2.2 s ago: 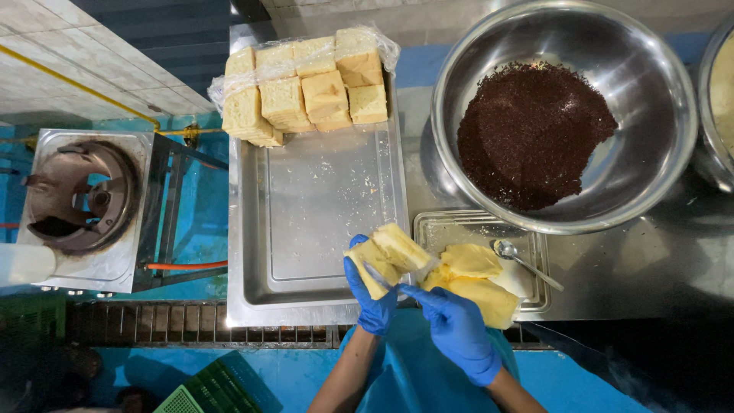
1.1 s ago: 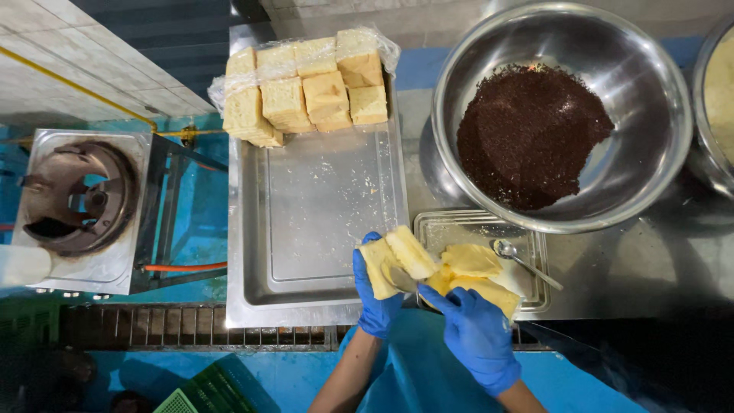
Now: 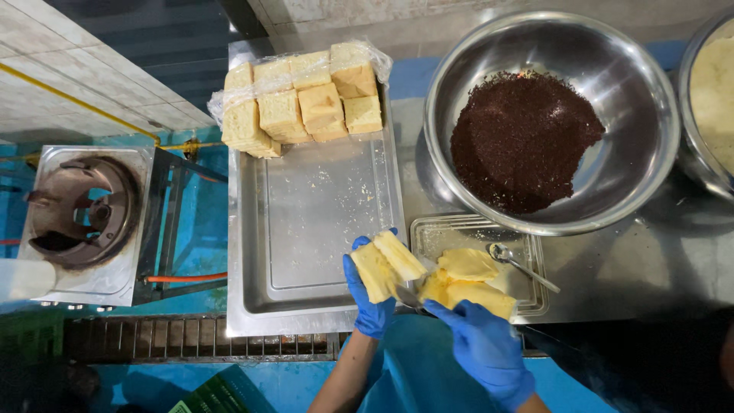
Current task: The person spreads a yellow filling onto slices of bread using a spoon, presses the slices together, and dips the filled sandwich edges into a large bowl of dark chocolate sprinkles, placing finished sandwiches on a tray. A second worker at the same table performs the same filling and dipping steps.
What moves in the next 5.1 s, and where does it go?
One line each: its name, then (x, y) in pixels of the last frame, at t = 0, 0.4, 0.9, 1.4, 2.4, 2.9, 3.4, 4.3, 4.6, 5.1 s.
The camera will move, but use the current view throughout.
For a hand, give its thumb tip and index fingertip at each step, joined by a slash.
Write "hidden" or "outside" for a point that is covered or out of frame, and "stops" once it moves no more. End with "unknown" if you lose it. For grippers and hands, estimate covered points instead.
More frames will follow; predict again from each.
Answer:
metal spreading spoon: (419, 303) (428, 286) (443, 277) (479, 284) hidden hidden (493, 274) (461, 241) (434, 224) (443, 238)
split thick bread slice: (387, 265) (416, 263) (429, 260) (429, 243) (671, 243) (561, 164) stops
split thick bread slice: (319, 103) (319, 103) (319, 103) (319, 103) (319, 103) (319, 103) (318, 102) (363, 187) (407, 255) (410, 256)
left hand: (346, 255)/(365, 239) (366, 254)/(389, 234) (381, 254)/(396, 235) (380, 239)/(396, 223) (574, 207)/(589, 205) (606, 198)/(603, 177) (335, 120)/(335, 83) (350, 194)/(333, 164) (389, 263)/(377, 222) (418, 266)/(408, 233)
right hand: (454, 326)/(425, 297) (461, 317)/(441, 290) (481, 312)/(458, 283) (514, 316)/(502, 288) (505, 302)/(504, 295) (553, 251)/(555, 238) (547, 232)/(536, 207) (566, 186)/(526, 174) (578, 164)/(543, 153) (580, 164)/(554, 152)

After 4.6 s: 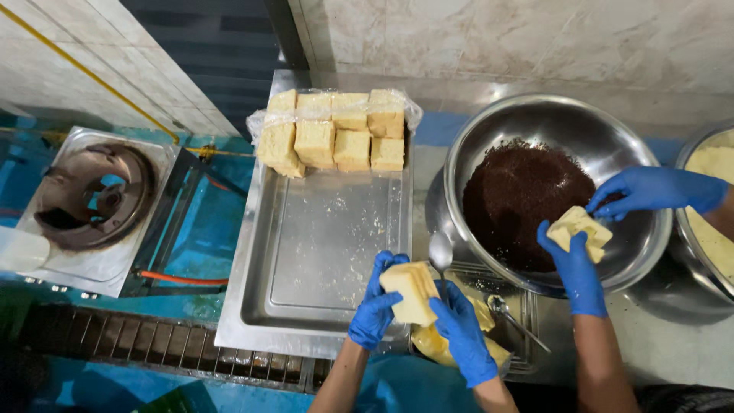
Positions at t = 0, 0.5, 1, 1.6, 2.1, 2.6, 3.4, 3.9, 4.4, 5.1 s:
metal spreading spoon: (442, 266) (449, 281) (464, 279) (455, 279) hidden hidden (421, 304) (429, 312) (433, 301) (457, 315)
split thick bread slice: (411, 293) (413, 293) (413, 296) (407, 303) (373, 293) (371, 294) (394, 288) (399, 294) (408, 307) (383, 294)
left hand: (401, 296)/(395, 255) (427, 303)/(420, 270) (405, 297)/(409, 275) (393, 302)/(396, 277) (362, 294)/(360, 271) (358, 291)/(359, 273) (383, 286)/(376, 267) (390, 290)/(382, 272) (399, 300)/(397, 279) (366, 286)/(370, 270)
right hand: (584, 234)/(553, 218) (587, 234)/(563, 219) (436, 302)/(446, 297) (466, 301)/(457, 293) (592, 228)/(566, 212) (504, 293)/(496, 282) (453, 332)/(431, 305) (454, 330)/(435, 309) (462, 325)/(442, 307) (514, 321)/(501, 309)

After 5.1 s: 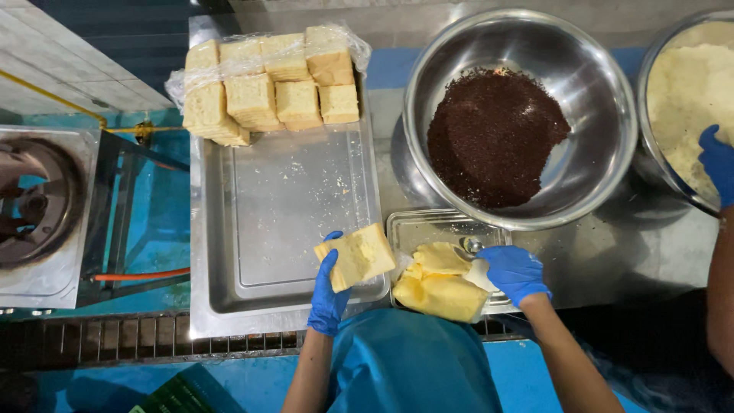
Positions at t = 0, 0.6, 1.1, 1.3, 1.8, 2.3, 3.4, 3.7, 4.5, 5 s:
metal spreading spoon: (432, 267) (450, 272) (378, 263) (381, 281) (393, 271) (390, 264) (395, 294) (392, 284) (404, 264) (402, 268)
split thick bread slice: (357, 256) (358, 252) (371, 243) (360, 240) (374, 245) (378, 249) (373, 251) (375, 252) (382, 246) (379, 247)
left hand: (335, 254)/(337, 236) (328, 248)/(337, 234) (332, 248)/(344, 229) (320, 247)/(337, 226) (333, 243)/(352, 226) (339, 245)/(357, 228) (325, 254)/(346, 231) (328, 254)/(350, 232) (338, 248)/(357, 230) (341, 252)/(355, 234)
right hand: (490, 260)/(476, 251) (467, 272)/(458, 267) (414, 290)/(393, 269) (421, 303)/(396, 275) (433, 296)/(405, 272) (426, 297)/(398, 269) (438, 310)/(407, 288) (429, 305)/(402, 279) (438, 291)/(415, 264) (437, 290)/(412, 266)

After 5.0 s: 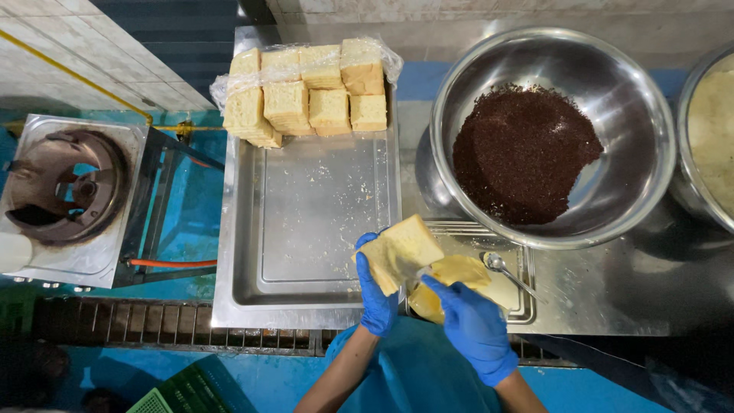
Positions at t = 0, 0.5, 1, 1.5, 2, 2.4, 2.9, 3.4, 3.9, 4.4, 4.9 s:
metal spreading spoon: (419, 275) (425, 274) (439, 352) (482, 330) (495, 298) (475, 272) (475, 273) (449, 231) (443, 242) (440, 241) hidden
split thick bread slice: (398, 252) (429, 246) (518, 241) (580, 236) (563, 187) stops
split thick bread slice: (243, 110) (243, 110) (243, 110) (243, 110) (243, 110) (243, 111) (245, 139) (399, 250) (403, 263) (402, 269) (396, 275)
left hand: (360, 255)/(375, 238) (383, 242)/(404, 229) (462, 215)/(490, 211) (560, 216)/(550, 194) (343, 128)/(322, 116) (262, 114)/(210, 81) (248, 139)/(221, 132) (405, 276)/(391, 253) (409, 264)/(404, 235) (388, 270)/(397, 250) (386, 276)/(377, 247)
right hand: (452, 300)/(429, 274) (463, 306)/(443, 278) (515, 301)/(497, 280) (588, 223)/(568, 206) (551, 193)/(533, 176) (517, 201)/(500, 189) (601, 145)/(585, 127) (571, 189)/(563, 169) (570, 188)/(557, 167) stops

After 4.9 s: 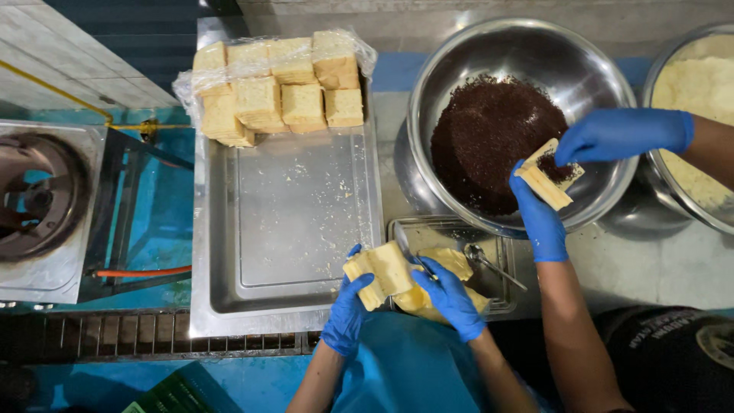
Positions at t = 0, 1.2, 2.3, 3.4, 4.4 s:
metal spreading spoon: hidden (430, 274) (406, 286) hidden (413, 263)
split thick bread slice: (380, 273) (356, 270) (377, 275) (372, 265) (379, 270)
left hand: (369, 276)/(359, 246) (346, 271)/(349, 257) (367, 280)/(368, 256) (365, 266)/(364, 242) (367, 272)/(370, 248)
right hand: (544, 177)/(531, 157) (459, 284)/(441, 276) (441, 297)/(414, 282) (481, 263)/(468, 257) (452, 286)/(423, 266)

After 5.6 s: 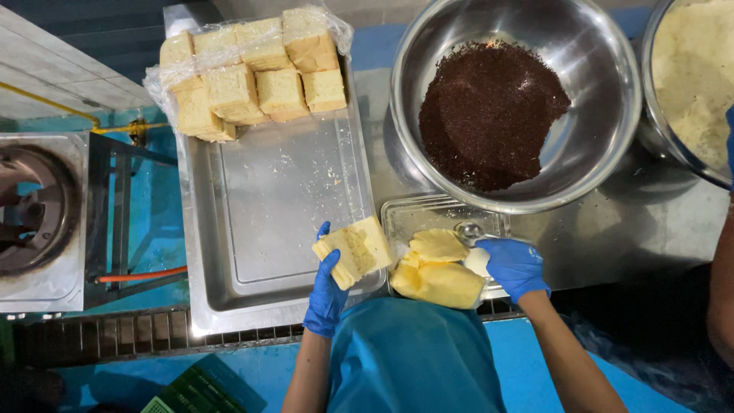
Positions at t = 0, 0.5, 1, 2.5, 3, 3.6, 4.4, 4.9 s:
metal spreading spoon: hidden hidden (388, 251) (397, 255) (421, 272) (447, 295) (475, 269) (459, 257)
split thick bread slice: (353, 250) (349, 255) (347, 249) (372, 243) (432, 232) (516, 238) (525, 188) (525, 188)
left hand: (336, 254)/(326, 227) (332, 254)/(324, 227) (328, 249)/(328, 226) (335, 241)/(342, 219) (374, 219)/(390, 201) (476, 194)/(494, 186) (401, 147)/(383, 125) (250, 92)/(175, 63)
right hand: (488, 254)/(478, 243) (474, 256)/(465, 244) (423, 281)/(399, 256) (432, 278)/(405, 257) (459, 301)/(437, 280) (550, 219)/(531, 207) (538, 189)/(530, 168) (519, 153)/(510, 144)

